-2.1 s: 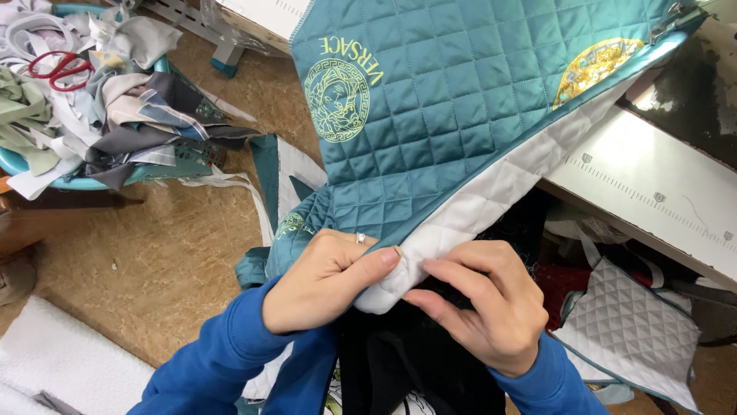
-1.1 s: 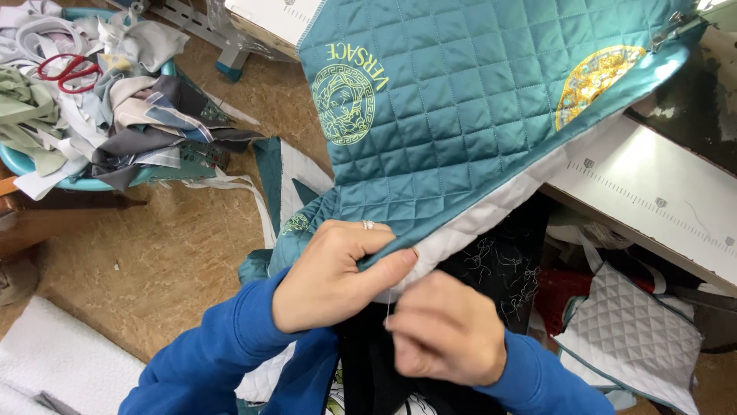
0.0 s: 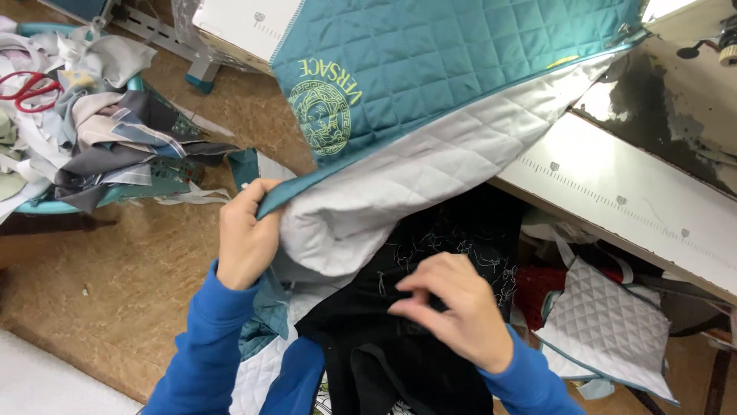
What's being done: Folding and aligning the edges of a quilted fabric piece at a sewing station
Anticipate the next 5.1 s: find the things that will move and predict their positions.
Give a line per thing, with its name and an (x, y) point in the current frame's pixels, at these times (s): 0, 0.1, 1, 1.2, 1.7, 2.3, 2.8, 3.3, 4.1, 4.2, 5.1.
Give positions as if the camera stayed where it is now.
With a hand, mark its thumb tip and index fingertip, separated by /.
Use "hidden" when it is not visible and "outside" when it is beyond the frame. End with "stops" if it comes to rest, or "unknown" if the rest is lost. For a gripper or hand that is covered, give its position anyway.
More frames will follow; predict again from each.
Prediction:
teal quilted fabric with gold logos: (420, 121) (421, 118) (400, 138) (404, 135) (427, 159) (436, 138) (461, 123) (450, 124) (448, 136) (450, 134) (456, 115)
left hand: (275, 207)/(293, 195) (311, 228)/(297, 229) (329, 314)/(322, 319) (303, 308)/(298, 302) (377, 368)/(385, 266) (517, 265)/(488, 228) (510, 284)/(493, 291) (511, 292)/(486, 281) (518, 287)/(518, 294) (521, 281)/(514, 302) (529, 276)/(489, 287)
right hand: (392, 309)/(401, 288) (422, 288)/(421, 286) (352, 335)/(352, 308) (336, 323)/(326, 328) (430, 293)/(439, 287) (526, 265)/(524, 263) (561, 263)/(531, 250) (527, 267)/(552, 301) (540, 272)/(548, 305) (543, 272)/(561, 307) (564, 173)/(588, 108)

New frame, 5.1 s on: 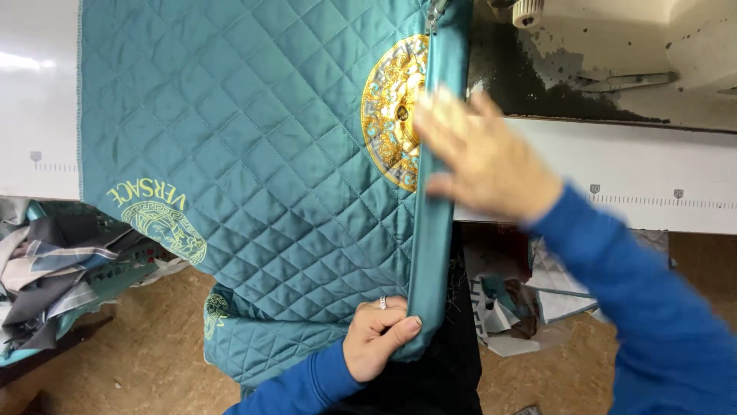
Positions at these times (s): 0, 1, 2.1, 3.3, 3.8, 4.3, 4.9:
teal quilted fabric with gold logos: (288, 173) (283, 177) (300, 102) (327, 7) (288, 24) (279, 61) outside
left hand: (417, 320)/(385, 341) (410, 325)/(425, 321) outside unknown
right hand: (422, 194)/(414, 119) (430, 322)/(406, 281) (442, 289)/(412, 280) (454, 97)/(435, 65) (344, 239)/(351, 249) (435, 210)/(418, 193) outside

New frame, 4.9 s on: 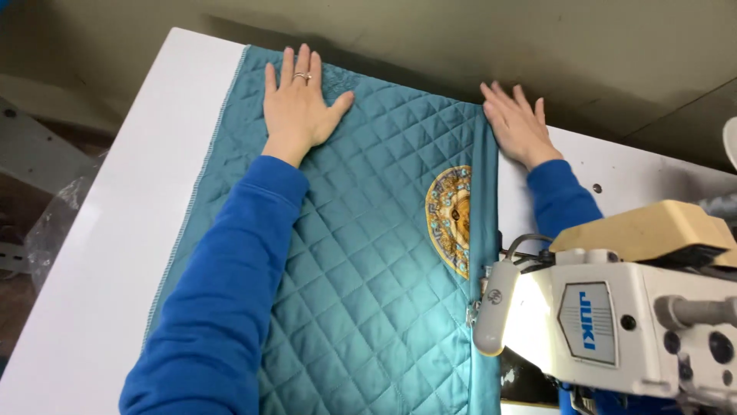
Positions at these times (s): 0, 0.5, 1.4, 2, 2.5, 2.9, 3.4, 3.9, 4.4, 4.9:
teal quilted fabric with gold logos: (346, 254) (336, 327) outside outside outside outside outside outside outside outside
left hand: (352, 91)/(315, 52) (397, 304)/(424, 279) outside outside outside outside outside outside outside outside
right hand: (487, 108)/(484, 85) (527, 397)/(491, 375) outside outside outside outside outside outside outside outside

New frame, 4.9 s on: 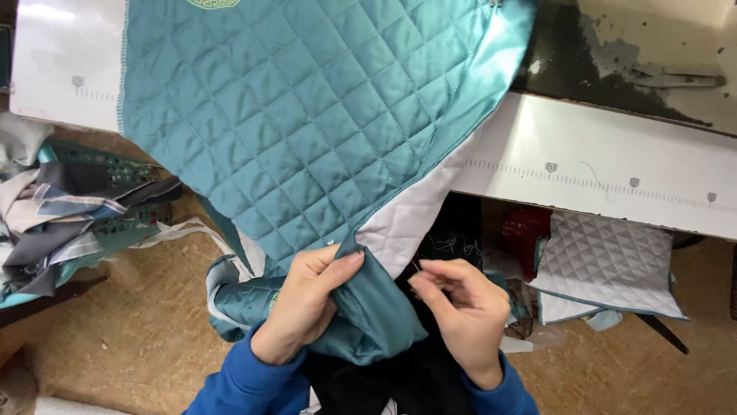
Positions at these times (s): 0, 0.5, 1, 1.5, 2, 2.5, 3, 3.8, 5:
teal quilted fabric with gold logos: (322, 138) (319, 141) (316, 143) (335, 181) (340, 181) (335, 175) (333, 174) (329, 153) (319, 167)
left hand: (362, 257)/(362, 280) (351, 266)/(365, 286) (351, 271)/(367, 288) (393, 323)/(387, 271) (451, 280)/(438, 254) (419, 264)/(420, 269) (430, 291)/(437, 300) (384, 262)/(378, 276) (388, 263)/(353, 300)
right hand: (415, 278)/(422, 265) (419, 269)/(417, 282) (412, 359)/(396, 314) outside/(394, 353) (416, 394)/(412, 367) (417, 383)/(415, 385) (419, 381)/(426, 390) (381, 346)/(372, 346) (413, 318)/(418, 295)

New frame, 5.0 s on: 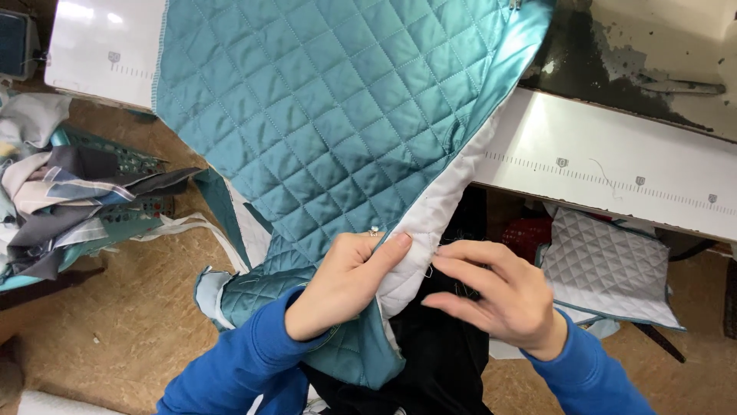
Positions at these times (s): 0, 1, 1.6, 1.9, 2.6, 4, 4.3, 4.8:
teal quilted fabric with gold logos: (346, 144) (356, 153) (357, 169) (358, 171) (357, 175) (322, 196) (323, 207) (335, 175)
left hand: (407, 239)/(372, 274) (464, 366)/(449, 318) (443, 297)/(435, 297) (426, 298)/(430, 299) (404, 354)/(410, 361) (349, 318)/(360, 337) (352, 329)/(345, 363) (326, 305)/(331, 280)
right hand: (432, 291)/(437, 267) (486, 282)/(445, 272) (467, 292)/(450, 284) (465, 292)/(448, 288) (455, 287)/(449, 309) (375, 383)/(374, 376) (365, 376)/(364, 382) (369, 406)/(366, 408)

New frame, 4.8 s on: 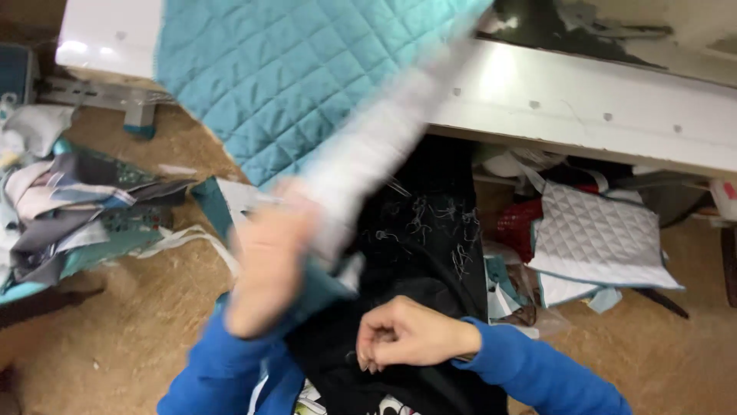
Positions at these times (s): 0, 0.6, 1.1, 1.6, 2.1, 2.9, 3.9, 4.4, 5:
teal quilted fabric with gold logos: (322, 104) (359, 163) (358, 167) (358, 173) (342, 167) (302, 179) (304, 185) (303, 183) (289, 147)
left hand: (321, 227)/(325, 211) (405, 317)/(388, 318) (400, 287)/(397, 292) (394, 306)/(398, 314) (335, 324)/(340, 336) (299, 277)/(276, 320) (300, 270)/(267, 317) (299, 261)/(262, 306) (264, 247)/(254, 277)
right hand: (371, 340)/(368, 343) (428, 269)/(418, 261) (441, 261)/(429, 272) (442, 258)/(433, 275) (364, 326)/(360, 312) (329, 327)/(317, 323) (315, 361)/(314, 352) (305, 333)/(316, 314) (291, 368)/(296, 369)

